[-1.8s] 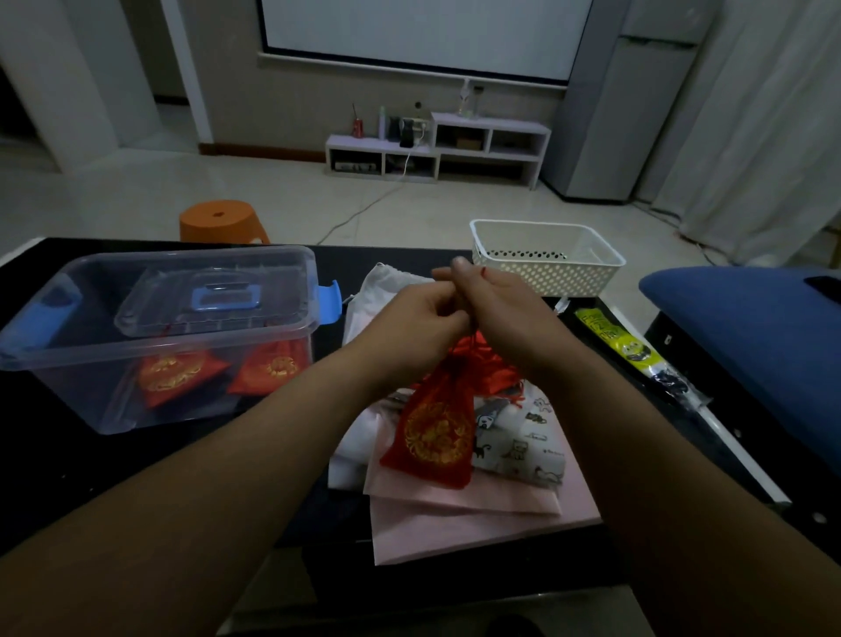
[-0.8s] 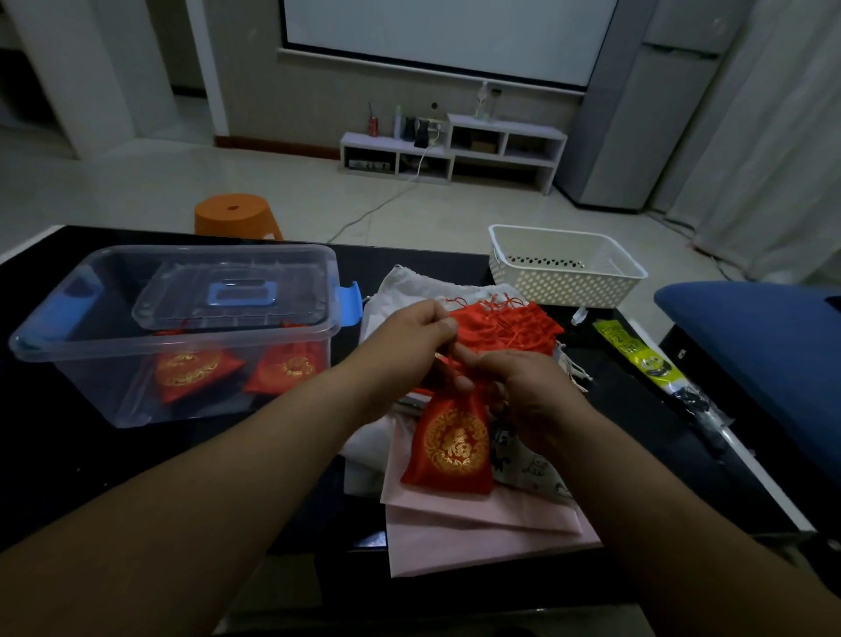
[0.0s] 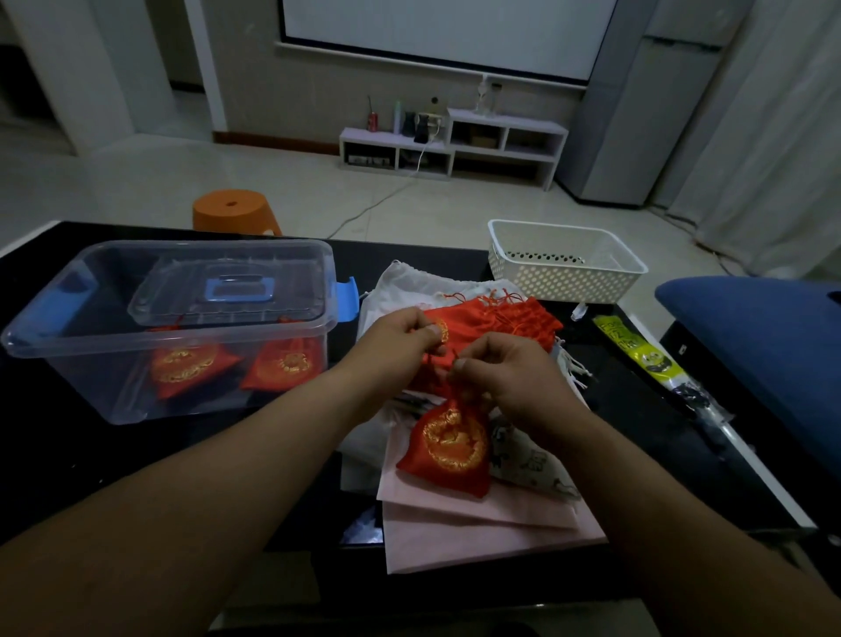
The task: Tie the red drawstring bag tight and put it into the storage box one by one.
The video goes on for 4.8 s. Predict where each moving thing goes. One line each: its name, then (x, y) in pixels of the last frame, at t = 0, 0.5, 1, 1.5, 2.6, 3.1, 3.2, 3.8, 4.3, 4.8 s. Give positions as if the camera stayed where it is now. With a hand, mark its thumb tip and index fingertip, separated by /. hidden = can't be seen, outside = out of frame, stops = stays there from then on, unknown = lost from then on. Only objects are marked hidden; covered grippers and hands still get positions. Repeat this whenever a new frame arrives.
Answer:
red drawstring bag with gold emblem: (451, 443) (448, 454) (448, 452) (450, 448) (450, 458) (450, 462) (451, 462) (456, 431) (438, 359) (250, 259)
left hand: (437, 324)/(441, 341) (471, 322)/(474, 334) (437, 367)/(430, 381) (453, 371)/(451, 390) (454, 384)/(448, 387) (452, 390)/(448, 390) (450, 390)/(436, 392) (451, 360)/(438, 379) (409, 307)/(411, 320) (180, 212)/(169, 211)
right hand: (458, 367)/(460, 372) (454, 382)/(447, 390) (462, 377)/(458, 377) (464, 375)/(460, 373) (457, 379)/(451, 374) (459, 379)/(457, 378) (458, 377)/(459, 378) (480, 348)/(480, 356) (445, 340)/(448, 358) (259, 238)/(262, 252)

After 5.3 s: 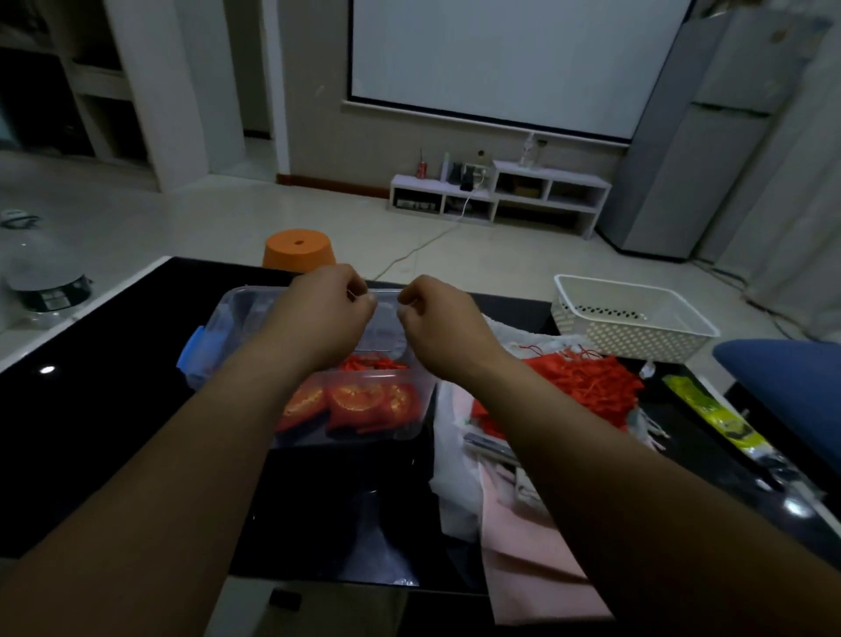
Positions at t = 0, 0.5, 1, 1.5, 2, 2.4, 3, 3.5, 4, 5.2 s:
red drawstring bag with gold emblem: hidden hidden (560, 416) (548, 412) (573, 404) (534, 479) (548, 497) (543, 500) (541, 504) (548, 507)
left hand: (372, 289)/(366, 291) (537, 373)/(535, 373) (542, 403)/(539, 394) (526, 400)/(526, 381) (585, 421)/(579, 412) (563, 399)/(556, 380) (561, 426)/(553, 431) (558, 423)/(548, 434) (523, 413)/(518, 436) (505, 420)/(511, 451)
right hand: (401, 301)/(401, 297) (616, 373)/(601, 374) (602, 400)/(601, 431) (587, 415)/(591, 446) (578, 379)/(545, 391) (566, 430)/(540, 417) (565, 437)/(572, 439) (567, 435)/(579, 443) (581, 460)/(591, 474) (619, 430)/(639, 461)

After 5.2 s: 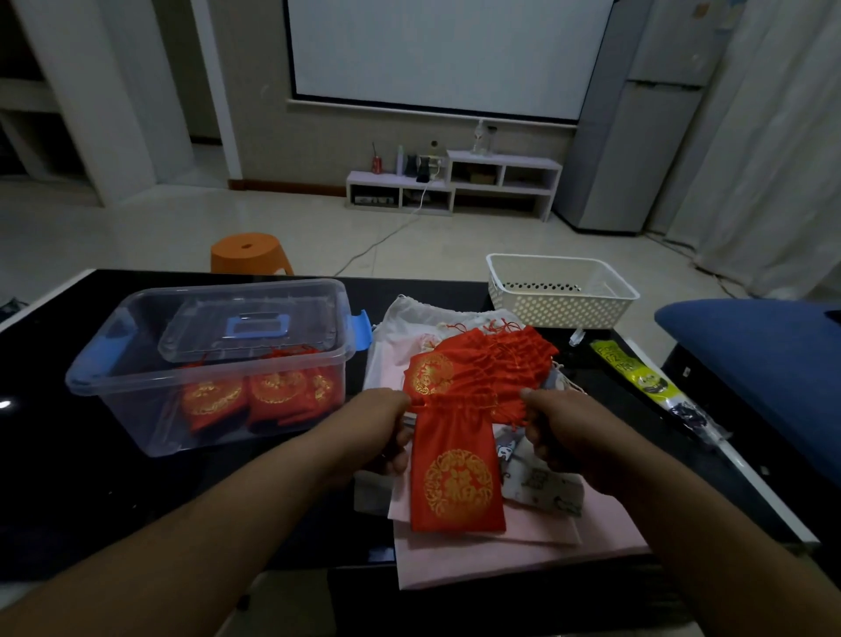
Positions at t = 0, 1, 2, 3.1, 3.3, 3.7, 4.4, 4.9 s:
red drawstring bag with gold emblem: (456, 473) (447, 481) (456, 490) (419, 486) (431, 491) (435, 487) (438, 497) (439, 498)
left hand: (410, 394)/(414, 424) (478, 363)/(469, 385) (465, 384)/(463, 416) (469, 365)/(466, 375) (462, 408)/(462, 393) (448, 398)/(430, 410) (457, 409)/(453, 433) (463, 427)/(459, 433)
right hand: (520, 392)/(534, 418) (475, 341)/(492, 375) (468, 402)/(470, 410) (453, 410)/(455, 427) (459, 405)/(461, 419) (469, 412)/(472, 419) (466, 414)/(465, 418) (469, 417)/(471, 414)

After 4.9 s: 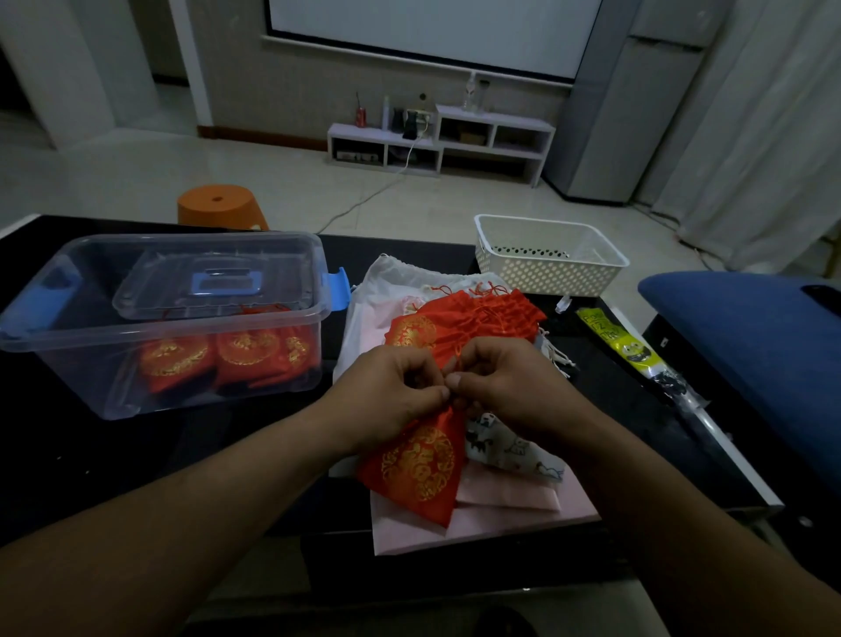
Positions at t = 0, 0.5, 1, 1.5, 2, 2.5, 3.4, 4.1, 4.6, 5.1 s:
red drawstring bag with gold emblem: (418, 465) (419, 471) (410, 469) (427, 469) (461, 427) (448, 410) (294, 262) (167, 368) stops
left hand: (446, 393)/(441, 399) (444, 393)/(445, 391) (433, 386)/(435, 394) (430, 391)/(418, 394) (419, 384)/(409, 393) (430, 371)/(444, 379) (242, 222)/(246, 219) (158, 238)/(170, 242) (416, 313)/(421, 318) (434, 364)/(428, 346)
right hand: (453, 382)/(454, 380) (453, 384)/(447, 379) (441, 381)/(435, 382) (440, 380)/(439, 379) (466, 357)/(463, 359) (461, 340)/(460, 337) (307, 246)/(304, 261) (221, 252)/(215, 267) (493, 314)/(479, 307) (448, 344)/(455, 354)

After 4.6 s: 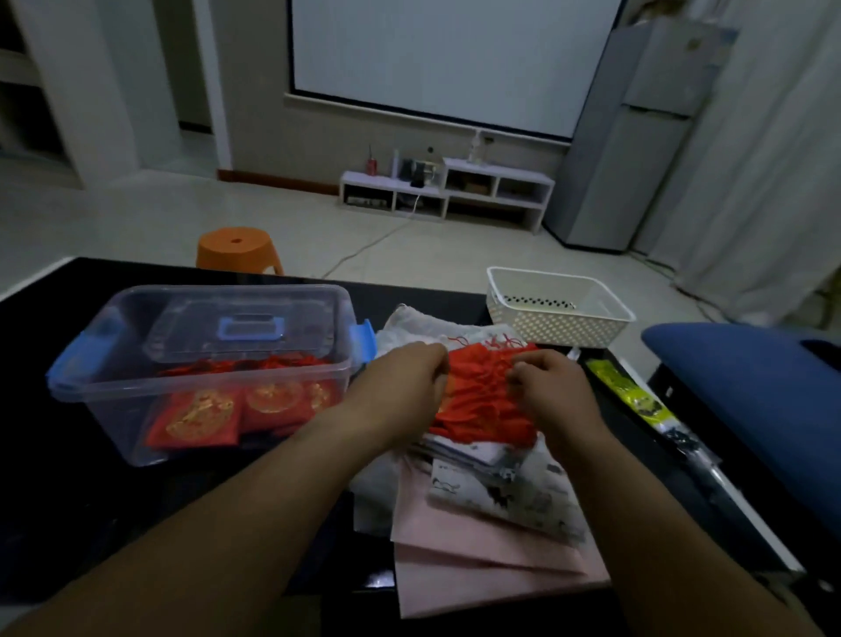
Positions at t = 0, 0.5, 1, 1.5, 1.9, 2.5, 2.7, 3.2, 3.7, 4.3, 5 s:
red drawstring bag with gold emblem: hidden (463, 401) (464, 436) (457, 476) (453, 486) (454, 487) (455, 487) (459, 484) (460, 486) (465, 492) (458, 491)
left hand: (443, 369)/(446, 373) (455, 417)/(449, 398) (451, 351)/(462, 400) (437, 401)/(449, 416) (408, 411)/(419, 420) (393, 414)/(403, 425) (384, 418)/(397, 421) (383, 424)/(398, 424) (381, 425)/(396, 427) (491, 371)/(507, 378) (452, 379)/(452, 367)
right hand: (515, 371)/(501, 364) (470, 398)/(477, 408) (495, 395)/(502, 396) (475, 417)/(474, 421) (512, 437)/(504, 436) (528, 418)/(518, 424) (529, 409)/(523, 424) (564, 420)/(557, 430) (566, 419)/(561, 430) (499, 352)/(494, 357) (485, 413)/(474, 420)

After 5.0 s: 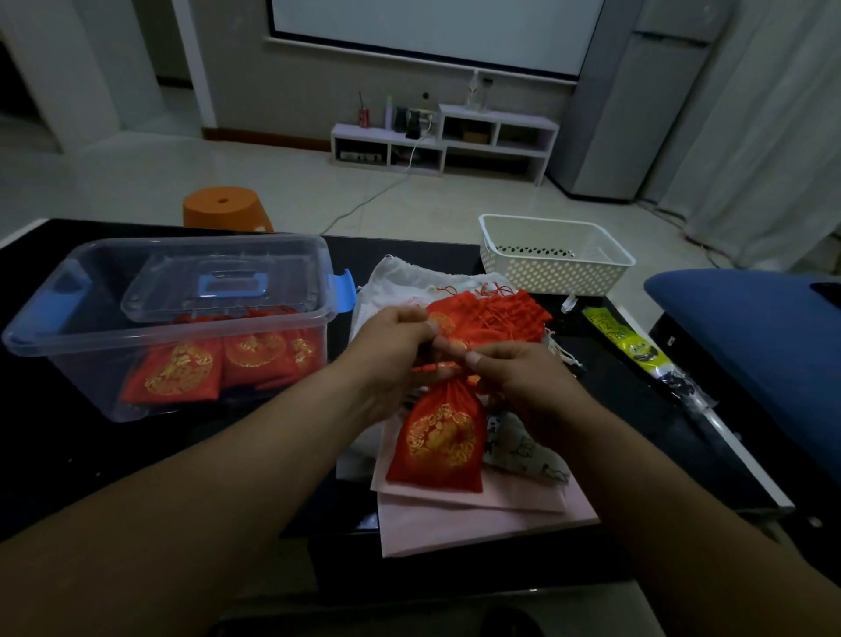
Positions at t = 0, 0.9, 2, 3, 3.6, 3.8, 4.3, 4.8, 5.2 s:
red drawstring bag with gold emblem: (440, 437) (433, 456) (431, 451) (436, 455) stops
left hand: (433, 325)/(434, 313) (424, 306)/(439, 300) (433, 361)/(423, 373) (447, 373)/(442, 389) (451, 385)/(445, 390) (453, 388)/(456, 379) (447, 387)/(437, 391) (447, 380)/(454, 387) (445, 380)/(453, 386)
right hand: (468, 360)/(457, 366) (453, 376)/(449, 382) (456, 374)/(457, 384) (452, 376)/(452, 373) (459, 380)/(461, 373) (460, 381)/(466, 375) (449, 381)/(447, 378) (455, 377)/(459, 373) (451, 381)/(456, 379)

